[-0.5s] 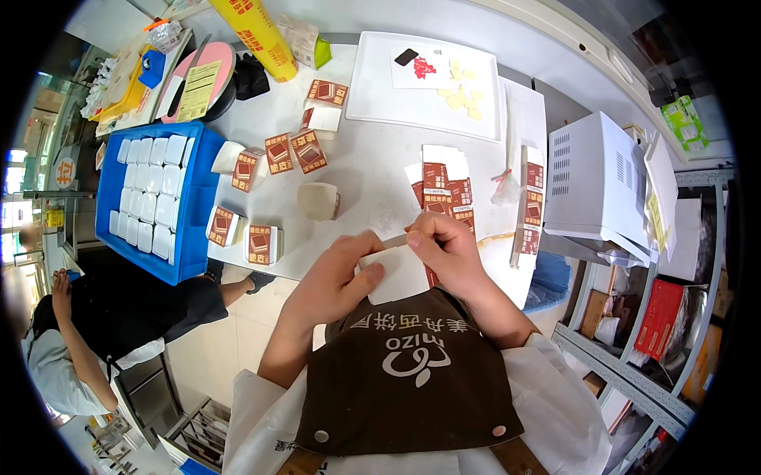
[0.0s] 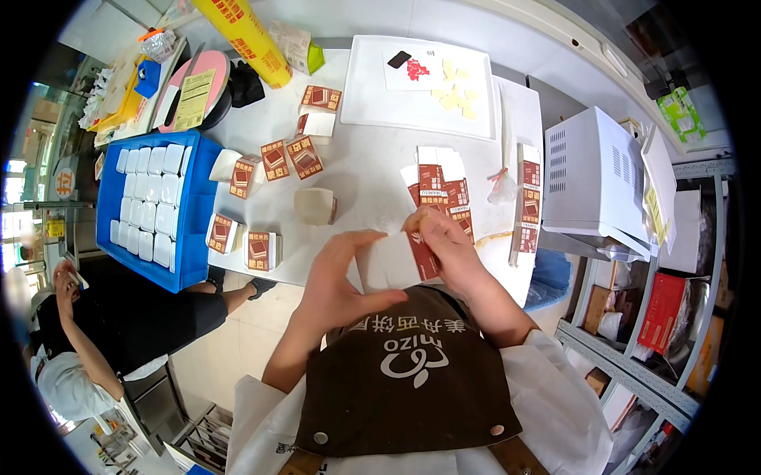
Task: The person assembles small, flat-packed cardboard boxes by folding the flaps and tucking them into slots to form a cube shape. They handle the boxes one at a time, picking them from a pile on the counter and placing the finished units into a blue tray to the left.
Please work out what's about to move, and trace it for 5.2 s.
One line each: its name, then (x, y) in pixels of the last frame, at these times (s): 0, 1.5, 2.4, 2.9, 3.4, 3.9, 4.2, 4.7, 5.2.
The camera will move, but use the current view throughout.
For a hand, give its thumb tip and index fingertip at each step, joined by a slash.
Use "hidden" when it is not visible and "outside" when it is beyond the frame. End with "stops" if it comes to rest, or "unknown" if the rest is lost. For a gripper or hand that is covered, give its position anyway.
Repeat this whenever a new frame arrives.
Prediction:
red and white cardboard sleeve: (395, 260) (291, 215) (269, 205) stops
red and white cardboard sleeve: hidden hidden (467, 226) (431, 229) (390, 229) (375, 235) (356, 283) (367, 302) (377, 286)
left hand: (400, 295)/(376, 234) (260, 231)/(279, 218) (297, 235)/(316, 235) (386, 229)/(392, 221) (370, 235)/(379, 196) (329, 201)/(345, 189) (296, 210)/(305, 216) (303, 240)/(315, 250) (356, 247)/(339, 270)
right hand: (416, 224)/(412, 239) (427, 232)/(430, 217) (462, 243)/(479, 222) (448, 234)/(444, 239) (432, 231)/(426, 245) (459, 224)/(456, 222) (428, 268)/(416, 248) (425, 294)/(427, 287) (393, 277)/(393, 259)

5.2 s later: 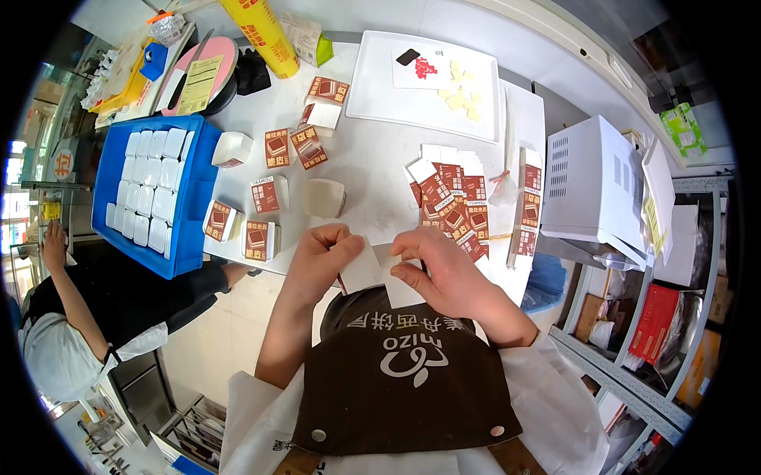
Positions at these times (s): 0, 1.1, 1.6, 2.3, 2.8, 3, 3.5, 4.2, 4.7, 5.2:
red and white cardboard sleeve: (383, 275) (404, 265) (412, 230) (327, 202) (327, 194) stops
red and white cardboard sleeve: (447, 211) (447, 211) (447, 211) (442, 202) (440, 209) (430, 206) (344, 259) (368, 251) (379, 270) (389, 287)
left hand: (359, 238)/(341, 261) (403, 293)/(395, 241) (362, 257)/(376, 224) (290, 208)/(311, 215) (284, 221)/(300, 226) (307, 230)/(314, 235) (285, 198)/(299, 202) (336, 213)/(333, 232) (358, 234)/(346, 249) (379, 252)/(359, 266)
right hand: (395, 270)/(397, 251) (408, 232)/(402, 220) (445, 226)/(427, 228) (443, 229)/(453, 215) (453, 227)/(466, 222) (448, 222)/(452, 223) (419, 275)/(413, 265) (382, 259)/(386, 261) (401, 285)/(413, 277) (400, 281)/(416, 279)

